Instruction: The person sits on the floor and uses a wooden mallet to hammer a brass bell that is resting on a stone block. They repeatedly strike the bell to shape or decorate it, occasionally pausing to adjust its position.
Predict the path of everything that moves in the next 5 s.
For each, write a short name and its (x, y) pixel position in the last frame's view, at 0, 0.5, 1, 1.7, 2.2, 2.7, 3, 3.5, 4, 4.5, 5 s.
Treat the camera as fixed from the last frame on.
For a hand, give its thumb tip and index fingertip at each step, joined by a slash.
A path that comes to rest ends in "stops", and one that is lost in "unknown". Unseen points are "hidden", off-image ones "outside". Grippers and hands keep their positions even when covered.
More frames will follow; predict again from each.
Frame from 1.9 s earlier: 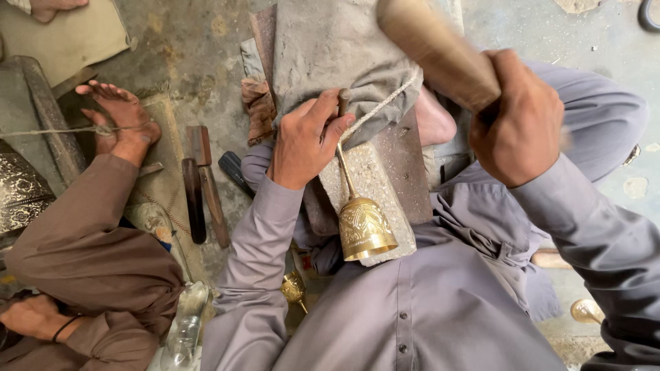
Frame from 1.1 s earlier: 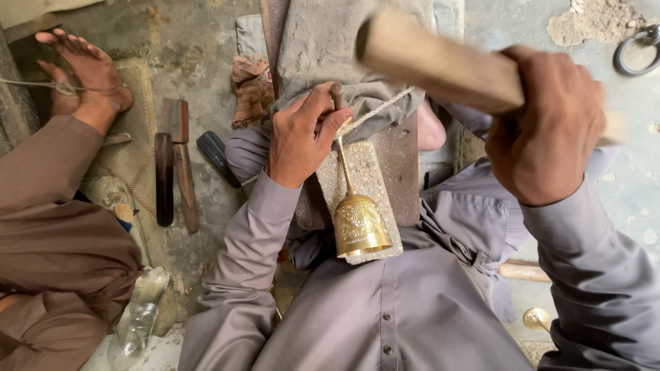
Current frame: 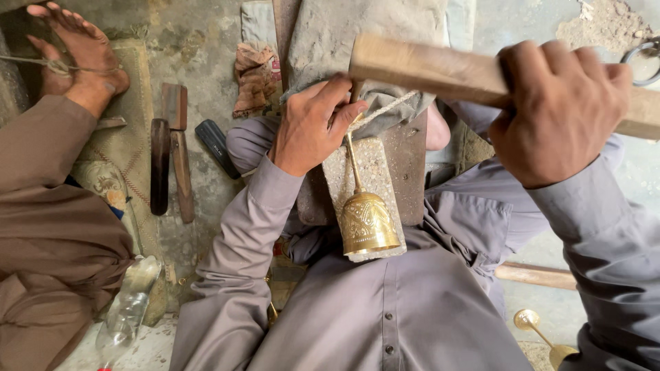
wooden mallet bar: (505, 85) (491, 69) (494, 92) (488, 72) (465, 100) (469, 90) (468, 90) (463, 93) (450, 75) (456, 75) (465, 83)
small metal chisel: (355, 93) (359, 85) (362, 86) (322, 105) (325, 111) (330, 109) (319, 117) (321, 120) (329, 102) stops
left hand: (366, 104)/(350, 88) (368, 101)/(355, 76) (370, 103)/(359, 75) (341, 107)/(330, 93) (342, 108)/(336, 98) (345, 108)/(335, 105) (343, 110)/(333, 98) (340, 110)/(332, 100) (342, 109)/(333, 106) (343, 107)/(335, 104) (340, 109)/(332, 97)
right hand: (503, 98)/(509, 75) (527, 101)/(515, 71) (529, 127)/(530, 105) (512, 136)/(532, 50) (470, 100)/(464, 59) (511, 125)/(504, 54) (498, 95)/(482, 54) (526, 103)/(489, 61) (487, 88)/(482, 43) (494, 89)/(482, 51) (500, 94)/(490, 66)

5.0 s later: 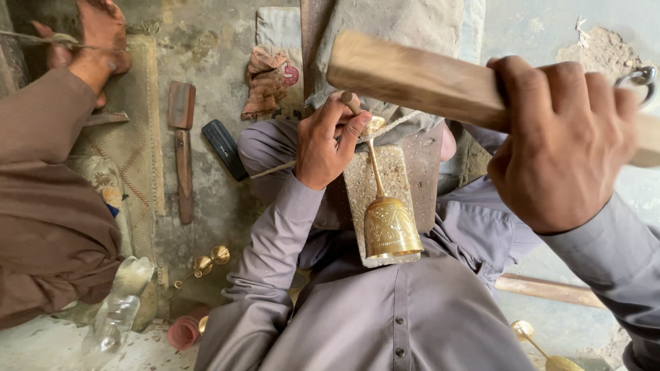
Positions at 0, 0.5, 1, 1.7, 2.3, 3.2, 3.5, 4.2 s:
wooden mallet bar: (490, 99) (482, 119) (450, 94) (455, 90) (459, 107) (462, 144) (421, 252) (482, 192)
small metal chisel: (353, 106) (331, 107) (337, 121) (338, 116) (334, 130) (318, 126) (313, 124) (344, 109)
left hand: (364, 115)/(356, 104) (351, 115)/(342, 98) (355, 118)/(347, 122) (355, 118)/(347, 114) (356, 121)/(349, 114) (355, 126)/(348, 105) (330, 127)/(319, 121) (363, 121)/(349, 98)
right hand: (522, 111)/(517, 85) (536, 133)/(513, 96) (457, 98)/(460, 52) (470, 102)/(484, 68) (492, 118)/(488, 87) (499, 133)/(486, 107) (412, 263)/(428, 231) (451, 221)/(463, 193)

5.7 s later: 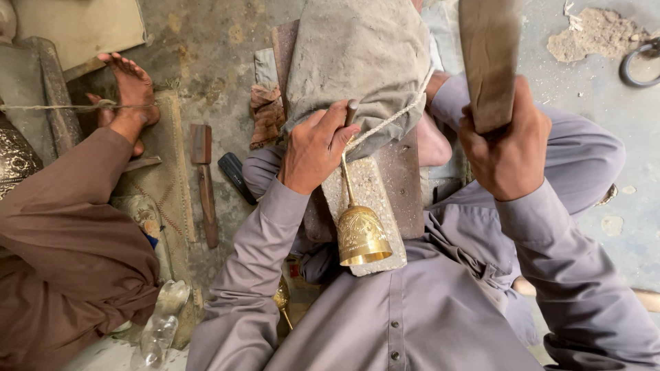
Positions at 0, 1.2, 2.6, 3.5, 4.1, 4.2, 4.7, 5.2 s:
wooden mallet bar: (492, 77) (487, 78) (459, 93) (446, 80) (460, 100) (465, 97) (469, 113) (470, 104)
small metal chisel: (350, 115) (348, 116) (351, 119) (334, 118) (338, 120) stops
left hand: (358, 128)/(347, 102) (357, 130)/(345, 106) (359, 133)/(351, 107) (347, 130)/(333, 118) (349, 132)/(335, 113) (349, 131)/(335, 114) (353, 132)/(338, 113) (352, 133)/(339, 107)
right hand: (465, 112)/(493, 92) (455, 118)/(474, 79) (467, 132)/(473, 77) (474, 106)/(475, 67) (497, 116)/(494, 93) (506, 120)/(504, 100) (509, 135)/(501, 103) (498, 134)/(498, 106)

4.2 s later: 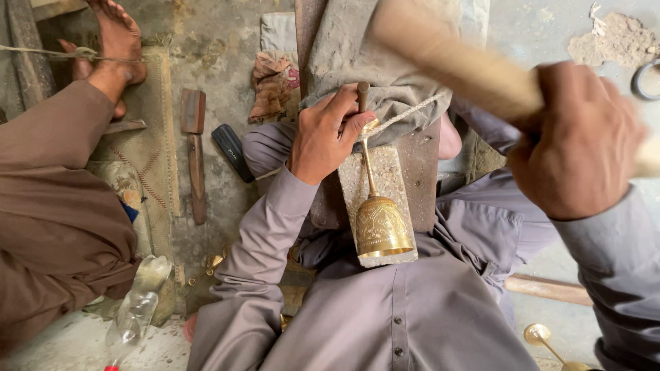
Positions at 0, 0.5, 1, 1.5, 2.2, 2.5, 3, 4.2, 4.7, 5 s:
wooden mallet bar: (505, 91) (507, 108) (511, 98) (522, 90) (493, 127) (499, 153) (517, 104) (509, 83) (514, 113) (439, 211)
small metal chisel: (363, 99) (365, 102) (367, 98) (370, 99) (369, 107) (357, 94) (375, 99) (369, 98) (369, 101) (340, 100)
left hand: (373, 113)/(360, 93) (377, 115)/(363, 93) (377, 116)/(366, 86) (379, 117)/(367, 89) (376, 124)/(372, 93) (372, 107)/(358, 90) (381, 117)/(375, 82) (378, 115)/(368, 83) (377, 116)/(369, 87) (353, 105)/(344, 94)
right hand: (546, 120)/(549, 98) (545, 136)/(548, 101) (536, 134)/(543, 104) (516, 143)/(546, 102) (520, 157)/(530, 134) (501, 177)/(524, 152) (496, 144)/(533, 115) (537, 123)/(543, 96) (551, 116)/(545, 115) (414, 265)/(451, 214)

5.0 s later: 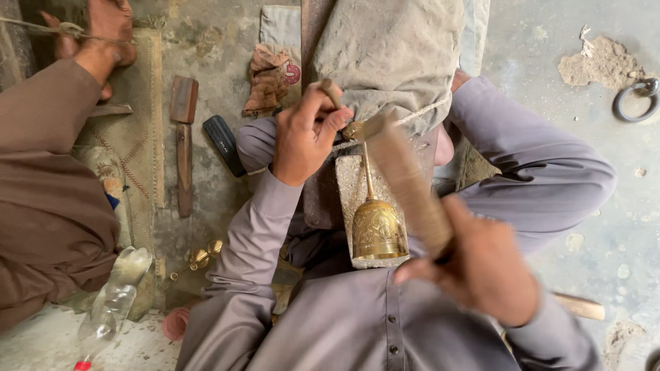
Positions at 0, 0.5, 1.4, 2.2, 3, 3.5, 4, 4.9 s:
wooden mallet bar: (428, 216) (429, 220) (498, 124) (583, 115) (498, 139) (553, 134) (503, 136) (540, 111)
small metal chisel: (336, 101) (347, 96) (372, 107) (376, 106) (380, 102) (393, 107) (383, 103) (374, 104)
left hand: (349, 108)/(340, 96) (363, 109)/(351, 86) (379, 116)/(373, 90) (382, 120)/(376, 90) (384, 116)/(381, 89) (390, 124)/(398, 90) (382, 116)/(386, 91) (384, 123)/(381, 94)
right hand: (402, 268)/(439, 219) (410, 259)/(412, 215) (506, 153)/(518, 123) (505, 144)/(519, 122) (507, 151)/(510, 133) (498, 179)/(539, 146) (521, 164)/(532, 135) (531, 167)/(541, 130)

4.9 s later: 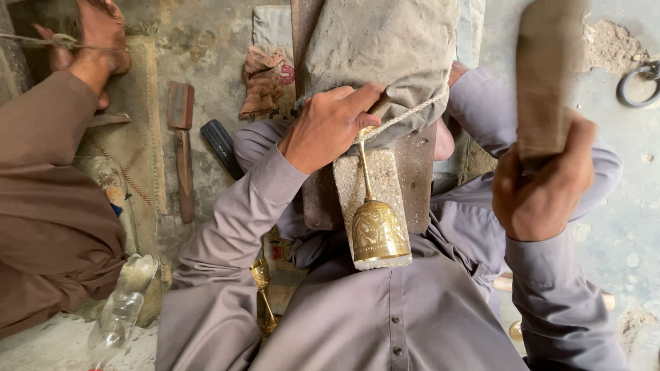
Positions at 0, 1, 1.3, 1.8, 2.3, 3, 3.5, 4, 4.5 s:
wooden mallet bar: (544, 103) (515, 116) (527, 101) (456, 174) (422, 211) (560, 123) (507, 124) (503, 112) (489, 141)
small metal chisel: (371, 101) (372, 104) (371, 106) (353, 99) (341, 97) (370, 111) (369, 107) (370, 103) (363, 99)
left hand: (382, 120)/(378, 91) (378, 122)/(370, 89) (378, 122)/(371, 90) (364, 103)/(352, 99) (359, 110)/(346, 91) (377, 124)/(370, 95) (375, 121)/(369, 91) (377, 118)/(372, 87) (377, 113)/(371, 87)
right hand: (536, 162)/(546, 124) (536, 154)/(546, 125) (541, 148)/(553, 119) (475, 198)/(485, 173) (397, 257)/(405, 221) (492, 169)/(515, 146) (516, 136)/(521, 108) (522, 140)/(529, 110) (501, 156)/(505, 135)

